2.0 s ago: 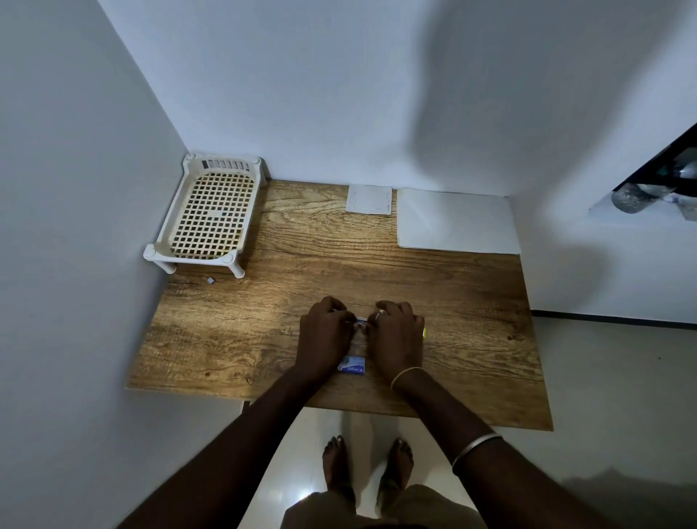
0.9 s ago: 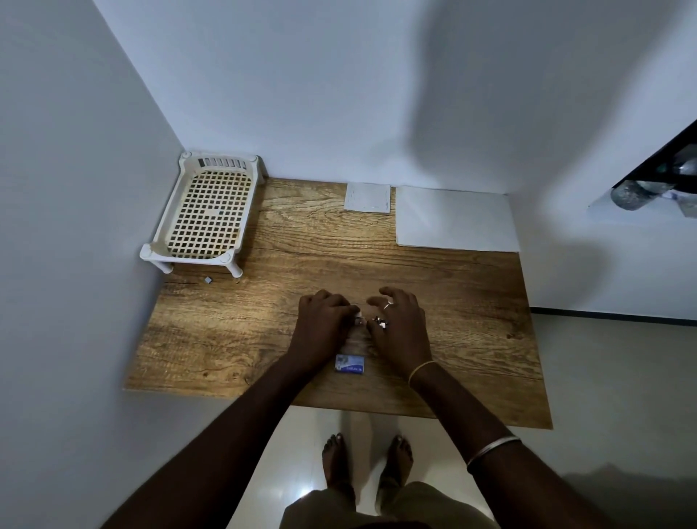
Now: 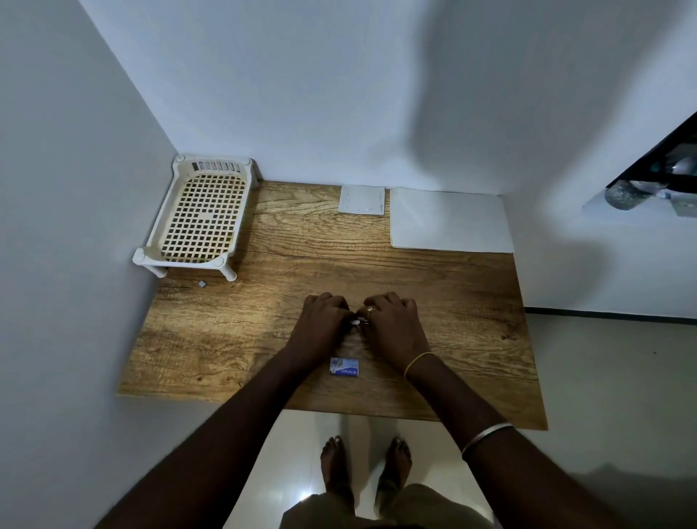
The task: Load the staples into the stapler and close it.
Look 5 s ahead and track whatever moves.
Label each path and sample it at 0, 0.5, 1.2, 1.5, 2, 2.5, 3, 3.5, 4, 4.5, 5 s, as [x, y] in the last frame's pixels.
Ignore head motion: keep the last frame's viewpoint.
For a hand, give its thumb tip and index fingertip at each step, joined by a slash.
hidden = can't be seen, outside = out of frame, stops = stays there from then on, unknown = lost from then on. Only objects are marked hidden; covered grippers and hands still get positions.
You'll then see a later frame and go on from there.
strip of silver staples: [356, 321] [355, 320] [354, 321] [355, 321] [356, 322] [357, 323] [360, 323] [370, 326] [372, 326] [367, 326] [361, 326]
left hand: [353, 320]/[358, 314] [354, 323]/[357, 316] [353, 324]/[356, 314] [354, 324]/[357, 315] [345, 329]/[352, 319] [352, 324]/[357, 316] [355, 324]/[361, 317] [363, 327]/[367, 319] [364, 330]/[368, 321] [368, 331]/[363, 321] [355, 334]/[353, 323]
right hand: [363, 322]/[361, 313] [360, 324]/[364, 320] [359, 323]/[360, 318] [360, 323]/[363, 321] [363, 324]/[362, 320] [365, 325]/[364, 326] [368, 324]/[365, 323] [376, 330]/[371, 304] [378, 332]/[374, 307] [377, 329]/[372, 316] [376, 330]/[376, 320]

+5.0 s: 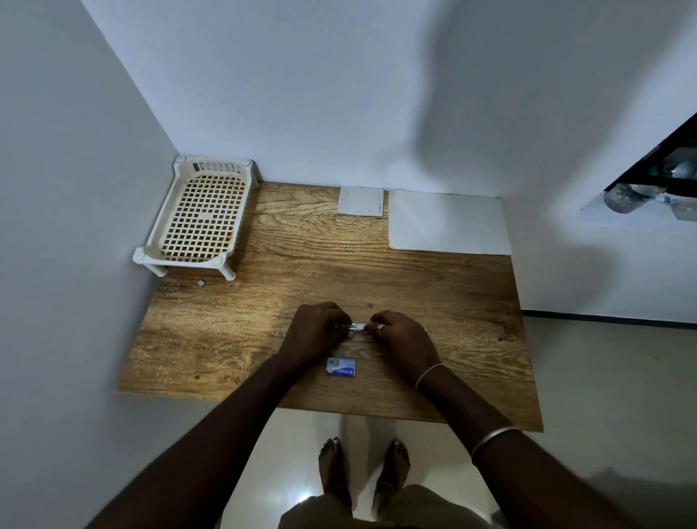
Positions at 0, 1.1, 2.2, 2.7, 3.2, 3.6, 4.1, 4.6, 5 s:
yellow and silver stapler: [364, 327] [355, 306] [373, 275] [373, 280] [386, 294] [395, 301] [390, 301] [395, 310] [397, 313]
strip of silver staples: [358, 326] [364, 306] [361, 235] [358, 230] [377, 246] [384, 249] [376, 251] hidden hidden
left hand: [352, 334]/[350, 324] [352, 308]/[357, 296] [351, 227]/[370, 228] [352, 232]/[368, 236] [369, 245]/[386, 248] [380, 255]/[394, 252] [370, 249]/[393, 254] [380, 269]/[396, 269] [380, 270]/[397, 275]
right hand: [373, 331]/[373, 320] [374, 315]/[370, 310] [368, 238]/[356, 224] [400, 241]/[375, 243] [387, 260]/[380, 238] [395, 260]/[390, 242] [399, 263]/[385, 254] [408, 257]/[392, 241] [391, 272]/[382, 273]

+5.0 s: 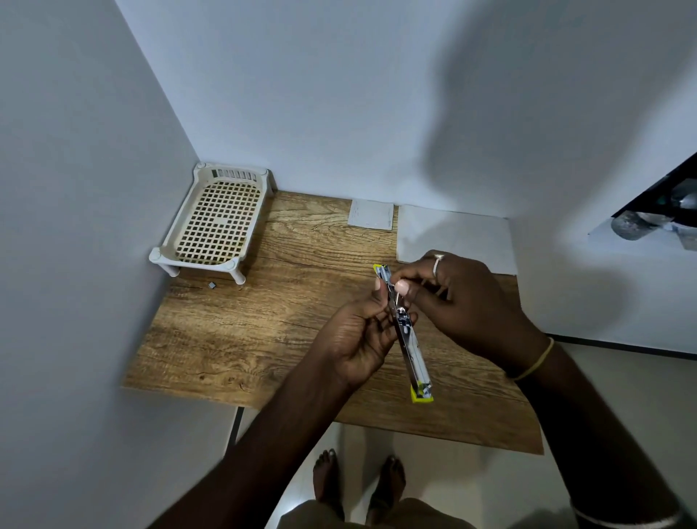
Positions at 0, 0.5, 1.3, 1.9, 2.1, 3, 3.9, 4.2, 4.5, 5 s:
yellow and silver stapler: [403, 325] [406, 334] [411, 358] [407, 366] [407, 367] [421, 386] [418, 384] [407, 359] [405, 321] [403, 339]
left hand: [388, 282]/[405, 288] [389, 296]/[404, 296] [402, 323]/[415, 323] [396, 330]/[412, 322] [397, 332]/[412, 326] [411, 343]/[424, 339] [409, 342]/[422, 337] [392, 319]/[407, 315] [399, 322]/[414, 317] [400, 346]/[414, 342]
right hand: [399, 284]/[391, 284] [399, 289]/[389, 289] [397, 317]/[390, 321] [394, 324]/[398, 316] [393, 324]/[396, 315] [423, 343]/[417, 345] [410, 331]/[418, 325] [410, 393]/[412, 317] [405, 340]/[417, 288] [400, 328]/[384, 332]

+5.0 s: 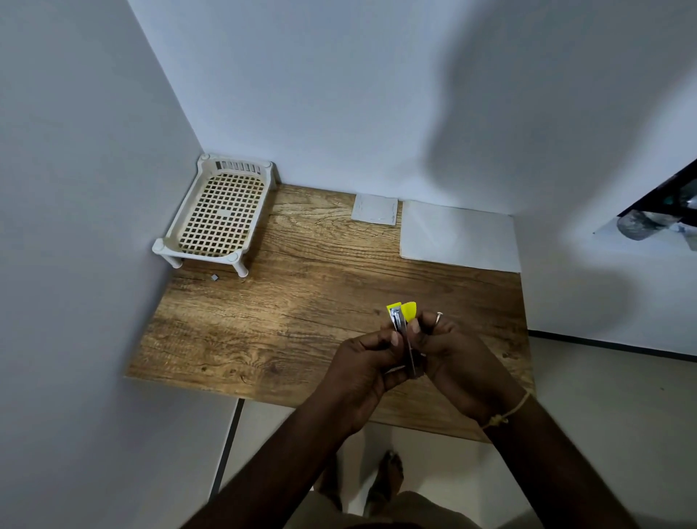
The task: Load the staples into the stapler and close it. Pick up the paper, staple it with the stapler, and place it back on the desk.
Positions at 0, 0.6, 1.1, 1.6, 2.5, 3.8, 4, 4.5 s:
yellow and silver stapler: [406, 334] [402, 319] [389, 339] stops
small white folded paper: [375, 209] [375, 209] [375, 209] [375, 209] [376, 226] [366, 287] [368, 284] [375, 268]
left hand: [402, 341]/[417, 338] [357, 339]/[364, 329] [332, 367]/[342, 342] [351, 304]/[348, 262] [362, 294]/[365, 236] [345, 301]/[335, 289] [354, 297]/[350, 295] [360, 285]/[343, 284]
right hand: [403, 323]/[387, 327] [393, 331]/[394, 308] [389, 349]/[386, 327] [390, 294]/[394, 254] [366, 268]/[375, 242] [381, 305]/[386, 307] [380, 304]/[383, 305] [382, 294]/[382, 294]

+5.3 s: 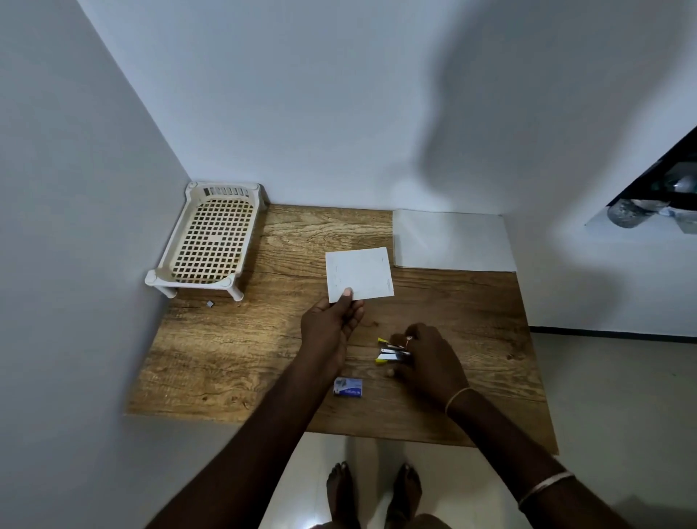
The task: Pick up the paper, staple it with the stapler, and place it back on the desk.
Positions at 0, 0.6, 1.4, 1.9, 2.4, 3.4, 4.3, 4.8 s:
yellow and silver stapler: [396, 352] [383, 316] [391, 298] [391, 300] [390, 309] [386, 298] [388, 306] [393, 334]
small white folded paper: [359, 274] [361, 259] [370, 257] [367, 265] [362, 275] [355, 272] [339, 272] [340, 285]
left hand: [352, 294]/[353, 290] [350, 280]/[354, 277] [355, 278]/[357, 276] [354, 288]/[354, 282] [393, 289]/[379, 276] [370, 285]/[362, 279] [354, 282]/[345, 281] [353, 295]/[346, 293]
right hand: [389, 372]/[394, 337] [383, 313]/[374, 311] [390, 293]/[383, 292] [388, 295]/[384, 299] [383, 311]/[386, 308] [372, 304]/[384, 298] [377, 313]/[390, 306] [389, 345]/[394, 339]

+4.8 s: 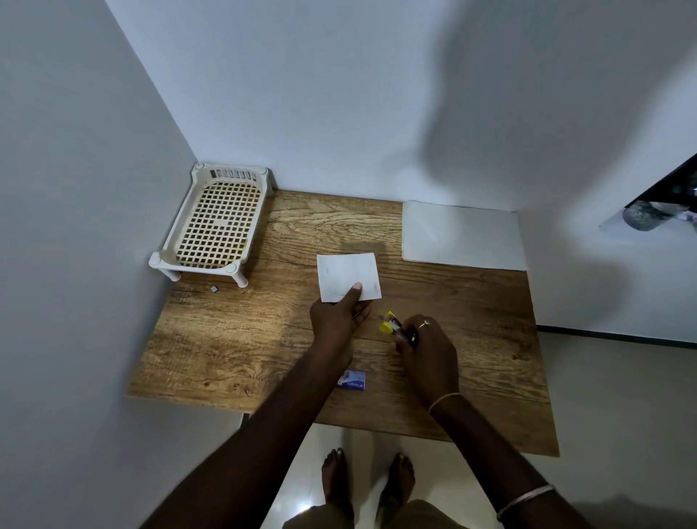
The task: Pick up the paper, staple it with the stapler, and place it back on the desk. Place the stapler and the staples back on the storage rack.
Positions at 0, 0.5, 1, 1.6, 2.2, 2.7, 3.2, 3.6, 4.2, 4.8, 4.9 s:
yellow and silver stapler: [400, 329] [397, 347] stops
small white folded paper: [348, 277] [345, 295] [345, 293] [366, 274] [368, 262] [369, 238] [374, 208] stops
left hand: [361, 288]/[353, 285] [355, 304]/[347, 303] [355, 303]/[347, 303] [368, 287]/[362, 287] [361, 301]/[358, 281] [365, 283]/[361, 259] [369, 245]/[367, 225] [366, 247]/[367, 222] [365, 326]/[374, 298] [378, 366]/[384, 326] [379, 363]/[386, 324]
right hand: [394, 339]/[400, 334] [404, 356]/[401, 351] [393, 365]/[400, 339] [384, 287]/[392, 287] [381, 288]/[384, 276] [368, 280]/[371, 258] [374, 245]/[377, 227] [375, 241]/[377, 225] [400, 312]/[400, 295] [407, 370]/[414, 339] [408, 368]/[413, 338]

